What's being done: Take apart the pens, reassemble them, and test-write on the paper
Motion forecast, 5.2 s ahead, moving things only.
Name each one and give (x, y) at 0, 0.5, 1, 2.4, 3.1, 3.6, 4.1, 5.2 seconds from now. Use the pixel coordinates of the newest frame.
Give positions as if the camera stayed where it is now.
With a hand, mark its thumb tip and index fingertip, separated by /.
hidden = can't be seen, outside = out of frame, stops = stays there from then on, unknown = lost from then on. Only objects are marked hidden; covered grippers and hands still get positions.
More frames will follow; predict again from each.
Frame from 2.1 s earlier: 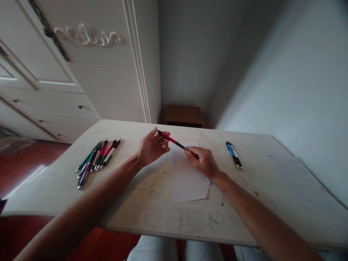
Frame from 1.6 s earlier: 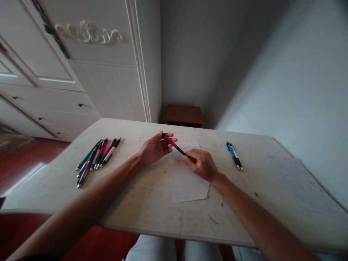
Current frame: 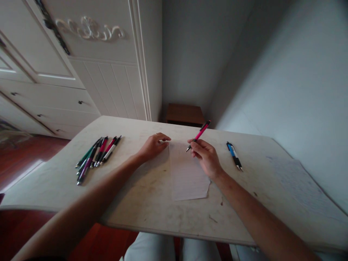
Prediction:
pink pen with black grip: (198, 136) (195, 153) (192, 157) (192, 157) (196, 151) stops
left hand: (169, 145)/(172, 141) (173, 150)/(175, 150) stops
right hand: (192, 144)/(188, 142) (184, 154)/(180, 155) (183, 157)/(180, 161) (183, 156)/(181, 161) (186, 151)/(189, 161) (184, 152)/(185, 160) (185, 151)/(186, 160) (186, 151)/(190, 162)

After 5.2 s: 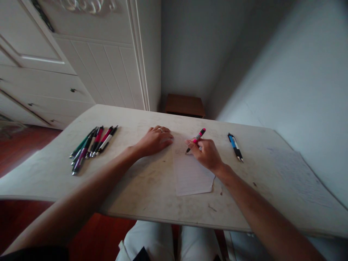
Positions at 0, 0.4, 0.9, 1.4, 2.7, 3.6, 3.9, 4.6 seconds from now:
pink pen with black grip: (196, 141) (197, 140) (197, 139) (198, 138) (204, 141) (212, 138) (218, 135) (206, 132)
left hand: (172, 141)/(173, 139) (172, 141)/(173, 139) (172, 141)/(173, 139) (172, 141)/(173, 139) (172, 141)/(173, 139) (172, 141)/(174, 139) (172, 141)/(173, 139) (172, 141)/(174, 127)
right hand: (186, 141)/(190, 152) (187, 140)/(193, 152) (187, 139)/(193, 151) (189, 138)/(196, 151) (194, 142)/(199, 153) (202, 139)/(209, 150) (207, 135)/(208, 143) (205, 139)/(202, 124)

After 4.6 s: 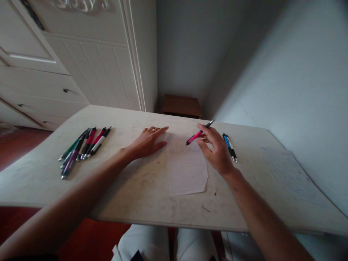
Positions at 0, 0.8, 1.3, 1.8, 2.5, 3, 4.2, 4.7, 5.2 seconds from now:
pink pen with black grip: (200, 133) (179, 154) (200, 129) (211, 128) (218, 131) (252, 122) (235, 143) (234, 148) (233, 148)
left hand: (167, 142)/(169, 128) (166, 142)/(168, 130) (165, 142)/(168, 139) (165, 141)/(167, 138) (165, 141)/(167, 138) (165, 141)/(168, 139) (165, 141)/(166, 138) stops
right hand: (199, 140)/(195, 124) (182, 156)/(177, 162) (197, 140)/(193, 129) (206, 129)/(205, 137) (214, 129)/(225, 117) (246, 118)/(239, 122) (233, 143)/(231, 139) (235, 142)/(230, 139) (237, 143)/(230, 139)

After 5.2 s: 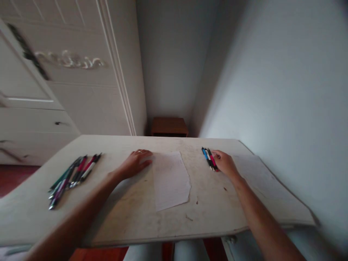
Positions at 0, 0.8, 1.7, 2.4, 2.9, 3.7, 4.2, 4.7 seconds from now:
white pen barrel: (94, 164) (93, 165) (139, 159) (159, 151) (159, 149) (163, 151) (164, 153) (164, 157)
black pen grip section: (84, 176) hidden (154, 164) (167, 159) (173, 151) (175, 152) (175, 153) (176, 154)
left hand: (151, 161)/(153, 156) (90, 171)/(91, 171) (146, 160)/(143, 155) (155, 146)/(153, 148) (156, 149)/(152, 149) (159, 150)/(157, 148) (160, 150)/(158, 155) (161, 153)/(157, 159)
right hand: (215, 155)/(209, 152) (210, 155)/(207, 154) (209, 153)/(204, 151) (172, 159)/(172, 168) (181, 148)/(183, 160) stops

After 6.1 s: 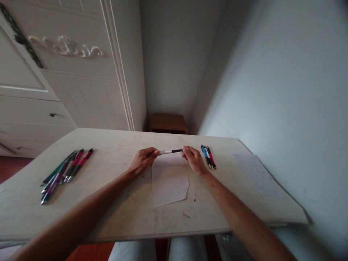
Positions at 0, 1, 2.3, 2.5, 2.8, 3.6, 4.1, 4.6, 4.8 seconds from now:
white pen barrel: (164, 152) (164, 151) (163, 153) (162, 149) (162, 152) (160, 151) (152, 154) (150, 158) (152, 159)
left hand: (159, 151)/(159, 158) (159, 149)/(155, 159) (157, 146)/(156, 158) (161, 151)/(159, 146) (159, 148)/(156, 158) (160, 150)/(158, 151) (154, 153)/(156, 153) (154, 156)/(154, 156) (158, 159)/(158, 155)
right hand: (184, 147)/(184, 157) (179, 151)/(180, 151) (180, 150)/(183, 150) (183, 147)/(184, 152) (182, 147)/(184, 152) (185, 145)/(186, 152) (184, 153)/(184, 152) stops

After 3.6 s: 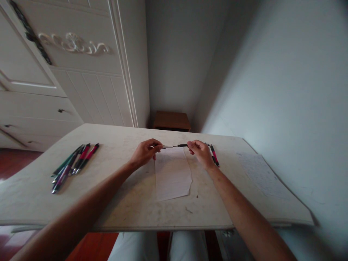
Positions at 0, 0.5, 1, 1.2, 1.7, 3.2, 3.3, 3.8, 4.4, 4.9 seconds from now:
white pen barrel: (164, 146) (156, 149) (154, 153) stops
black pen grip section: (183, 146) (183, 150) (182, 151) (182, 151) (179, 152) (185, 152) (186, 150) (185, 149) (183, 150) (178, 148)
thin ink refill: (175, 146) (175, 151) (175, 152) (174, 152) (170, 154) (168, 152) (167, 151) stops
left hand: (163, 146)/(161, 148) (157, 149)/(159, 150) (158, 152)/(158, 152) (161, 156)/(162, 152) (164, 155)/(166, 156) (160, 149)/(162, 151) (159, 148)/(161, 150) (156, 146)/(160, 147) (155, 148)/(160, 150) (164, 153)/(165, 145)
right hand: (188, 142)/(189, 149) (187, 150)/(187, 149) (186, 150)/(186, 150) (185, 151)/(185, 151) (183, 150)/(184, 152) (189, 149)/(186, 151) (190, 148)/(187, 150) (188, 147)/(185, 148) (187, 147)/(185, 148) (184, 148)/(181, 146)

